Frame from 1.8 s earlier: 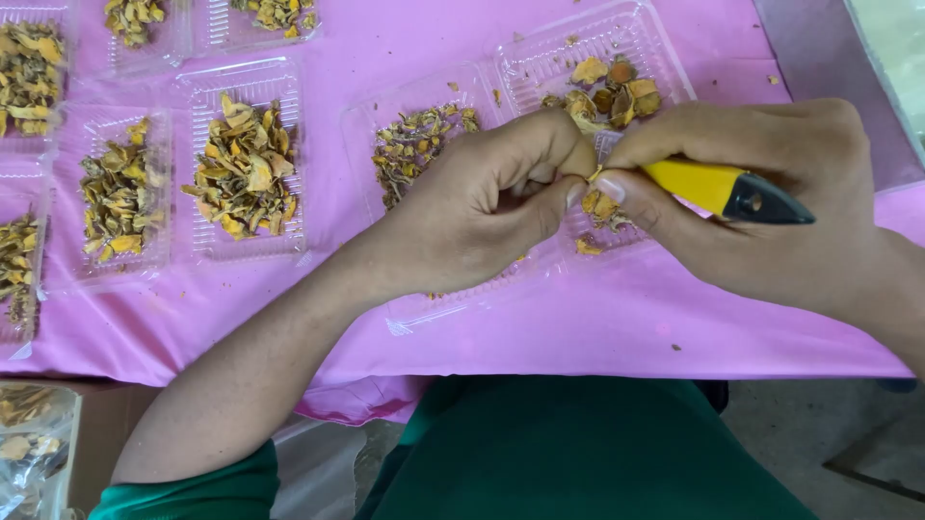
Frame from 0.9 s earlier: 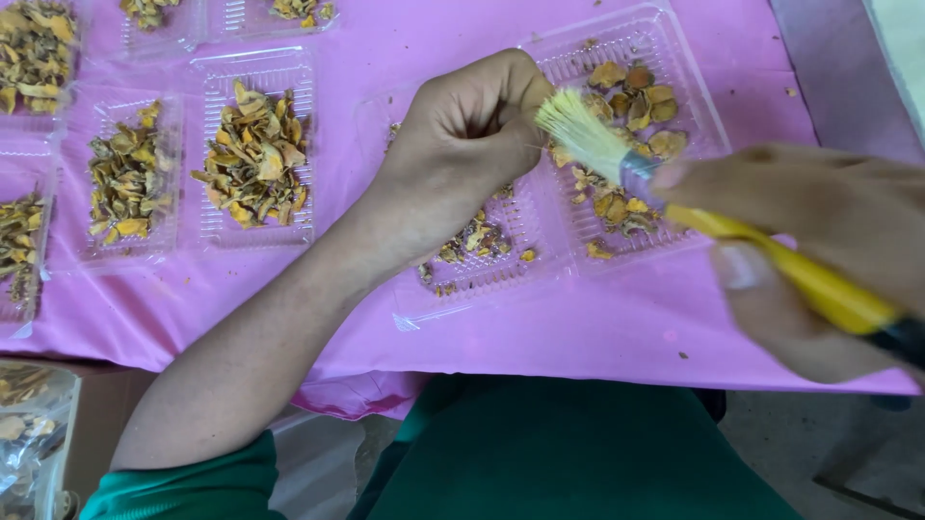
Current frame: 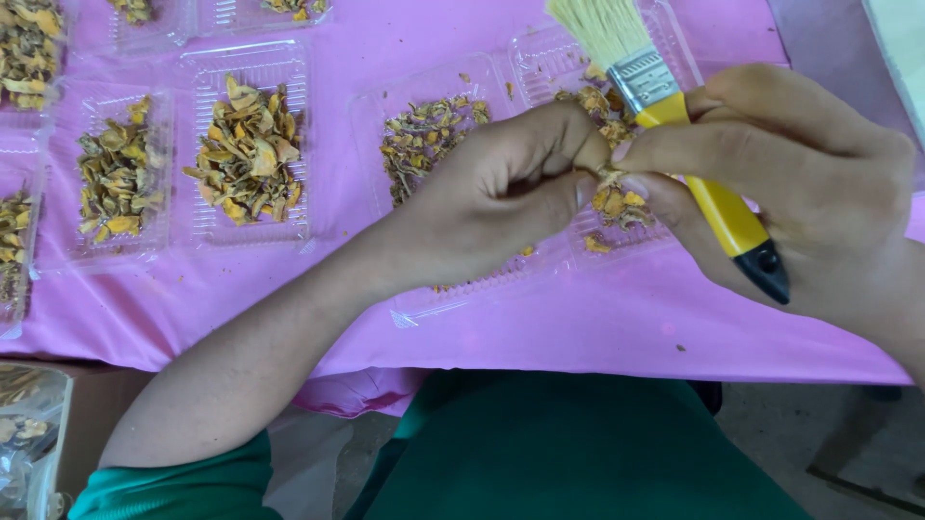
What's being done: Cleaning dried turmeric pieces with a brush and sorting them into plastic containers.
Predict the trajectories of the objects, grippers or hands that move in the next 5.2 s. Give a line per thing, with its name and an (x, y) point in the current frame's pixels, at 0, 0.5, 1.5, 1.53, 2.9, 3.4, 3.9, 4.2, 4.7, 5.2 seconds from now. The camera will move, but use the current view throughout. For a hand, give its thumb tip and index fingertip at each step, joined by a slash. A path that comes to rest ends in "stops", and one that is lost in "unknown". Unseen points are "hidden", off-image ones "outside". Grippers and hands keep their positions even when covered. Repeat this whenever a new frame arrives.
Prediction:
yellow-handled paintbrush: (673, 137) (659, 161) (717, 172) (695, 183) (677, 140) (737, 91) (707, 94) (704, 177) (749, 107) (672, 153)
small dried turmeric piece: (608, 173) (604, 178) (534, 92) (530, 90) hidden hidden hidden hidden hidden hidden
thin dried turmeric sliver: hidden hidden hidden hidden hidden (632, 128) (602, 117) (550, 79) (553, 69) (551, 77)
left hand: (594, 178)/(588, 197) (584, 188)/(564, 211) (537, 107)/(494, 137) (535, 107)/(498, 137) (466, 154)/(458, 161) (637, 160)/(607, 137) (584, 130)/(560, 146) (560, 89)/(535, 110) (539, 76)/(501, 103) (542, 85)/(516, 108)
right hand: (638, 167)/(638, 153) (616, 187)/(614, 169) (736, 192)/(666, 130) (715, 188)/(656, 140) (658, 144)/(627, 131) (659, 115)/(661, 116) (646, 109)/(635, 118) (704, 189)/(653, 143) (745, 113)/(702, 38) (680, 149)/(640, 148)

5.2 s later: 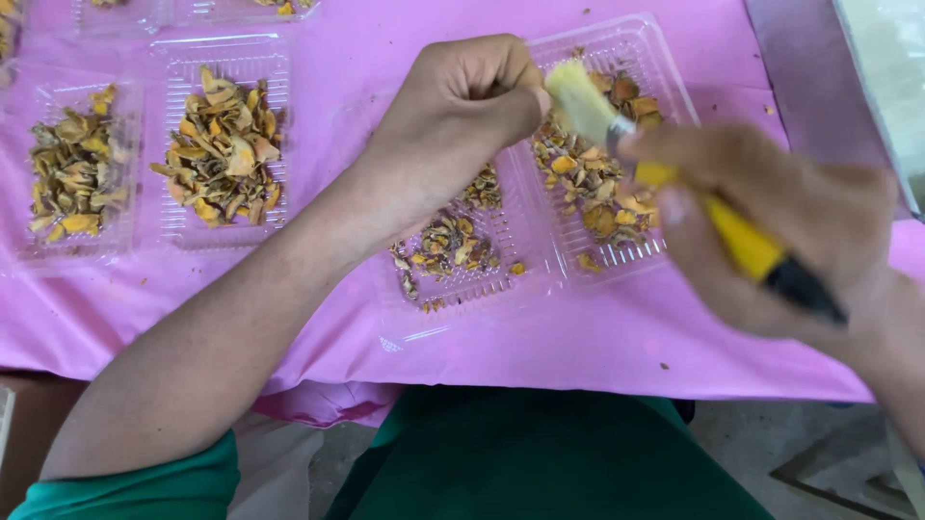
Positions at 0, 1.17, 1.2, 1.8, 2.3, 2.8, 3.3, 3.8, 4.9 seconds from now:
yellow-handled paintbrush: (672, 181) (722, 188) (699, 187) (727, 160) (709, 164) (719, 168) (712, 169) (715, 170) (739, 222)
left hand: (540, 102)/(515, 125) (544, 78)/(515, 120) (546, 75)/(516, 119) (464, 127)/(454, 122) (466, 135)/(474, 141) (466, 137)/(447, 162) (434, 167)/(399, 176) (433, 148)/(413, 161) (542, 152)/(550, 174)
right hand: (680, 177)/(640, 174) (745, 190)/(698, 135) (719, 193)/(666, 147) (704, 140)/(671, 112) (692, 144)/(657, 118) (695, 145)/(663, 121) (691, 143)/(661, 134) (693, 147)/(669, 133) (734, 217)/(679, 201)

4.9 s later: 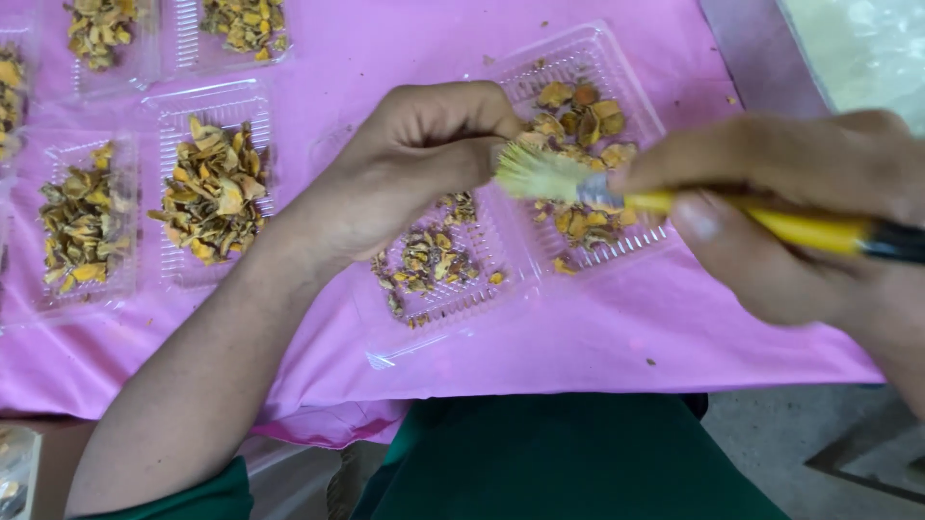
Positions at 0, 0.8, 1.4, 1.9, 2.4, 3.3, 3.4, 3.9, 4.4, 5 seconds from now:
yellow-handled paintbrush: (687, 207) (722, 157) (601, 152) (633, 163) (703, 200) (680, 169) (677, 168) (667, 173) (666, 177) (650, 149)
orange dried turmeric slice: (509, 152) (500, 133) (550, 193) (560, 169) (514, 131) hidden hidden hidden hidden hidden
left hand: (500, 157)/(507, 178) (481, 148)/(467, 163) (534, 201)/(529, 215) (548, 175)/(536, 197) (500, 143)/(481, 152) (406, 124)/(391, 144) (408, 153)/(379, 174) (379, 174)/(372, 189) (380, 174)/(381, 183) (535, 202)/(516, 205)
right hand: (681, 202)/(630, 192) (722, 203)/(679, 180) (550, 212)/(558, 170) (574, 179)/(579, 170) (678, 172)/(637, 169) (649, 144)/(626, 120) (642, 141)/(624, 128) (639, 149)/(617, 132) (632, 153)/(610, 147) (602, 167)/(576, 170)

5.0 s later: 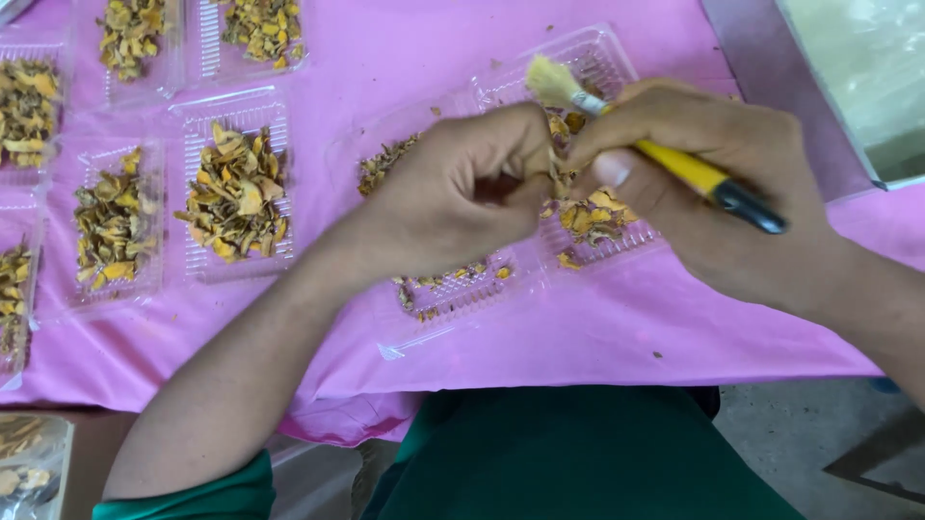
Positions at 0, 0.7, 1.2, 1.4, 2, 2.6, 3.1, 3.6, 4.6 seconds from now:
yellow-handled paintbrush: (643, 142) (650, 136) (685, 187) (685, 183) (686, 172) (668, 180) (624, 151) (725, 138) (684, 140)
pale dried turmeric slice: (559, 170) (580, 162) (529, 110) (514, 110) (512, 119) (511, 113) (566, 175) (522, 105) hidden
left hand: (537, 197)/(517, 199) (575, 174)/(556, 194) (518, 116)/(511, 142) (510, 118)/(481, 147) (506, 116)/(485, 151) (507, 119)/(487, 151) (556, 177)/(536, 201) (516, 113)/(497, 145) (503, 128)/(475, 142)
right hand: (598, 159)/(574, 163) (583, 159)/(591, 163) (697, 203)/(638, 148) (714, 171)/(704, 181) (693, 193)/(648, 156) (666, 169)/(619, 159) (567, 191)/(579, 175) (689, 132)/(679, 83) (659, 131)/(632, 103)

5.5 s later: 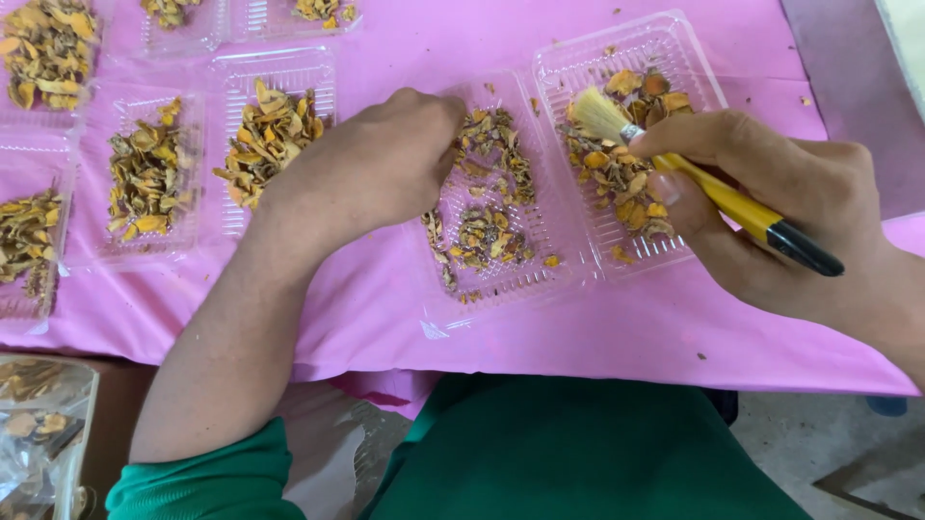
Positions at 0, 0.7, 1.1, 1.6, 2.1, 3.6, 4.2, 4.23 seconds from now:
yellow-handled paintbrush: (687, 170) (722, 162) (710, 207) (778, 179) (814, 135) (729, 159) (815, 116) (810, 119)
dark brown turmeric piece: hidden (514, 107) (556, 111) (579, 66) (567, 53) (620, 154) hidden hidden
left hand: (407, 159)/(420, 165) (497, 99)/(491, 125) (540, 106)/(531, 135) (568, 55)/(544, 93) (558, 58)/(548, 86) (602, 167)/(591, 192) (552, 85)/(538, 114) (540, 75)/(526, 101)
right hand: (672, 177)/(645, 157) (703, 168)/(689, 144) (680, 186)/(671, 190) (747, 208)/(721, 164) (774, 123)/(771, 116) (681, 162)/(675, 120) (815, 82)/(752, 60) (808, 87)/(747, 64)

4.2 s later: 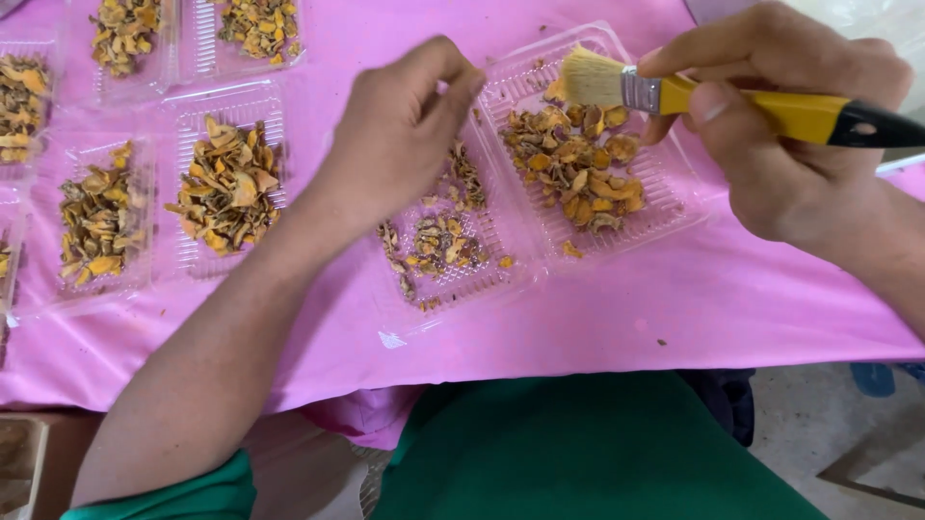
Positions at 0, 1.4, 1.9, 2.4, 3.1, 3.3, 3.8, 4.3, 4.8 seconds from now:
yellow-handled paintbrush: (720, 104) (673, 163) (693, 184) (624, 141) (625, 160) (621, 163) (612, 161) (604, 158) (605, 159)
small dried turmeric chip: hidden (520, 129) (526, 135) (561, 175) (566, 176) (566, 179) hidden hidden hidden
left hand: (480, 89)/(471, 115) (510, 125)/(483, 158) (520, 132)/(513, 163) (550, 176)/(558, 189) (558, 180)/(543, 201) (556, 180)/(548, 198) (429, 157)/(432, 165) (441, 202)/(414, 203) (440, 214)/(414, 225)
right hand: (713, 75)/(658, 61) (678, 168)/(640, 117) (686, 166)/(642, 140) (596, 179)/(584, 155) (588, 174)/(587, 175) (591, 169)/(585, 172) (607, 165)/(581, 141) (596, 169)/(571, 145) (595, 167)/(572, 140)

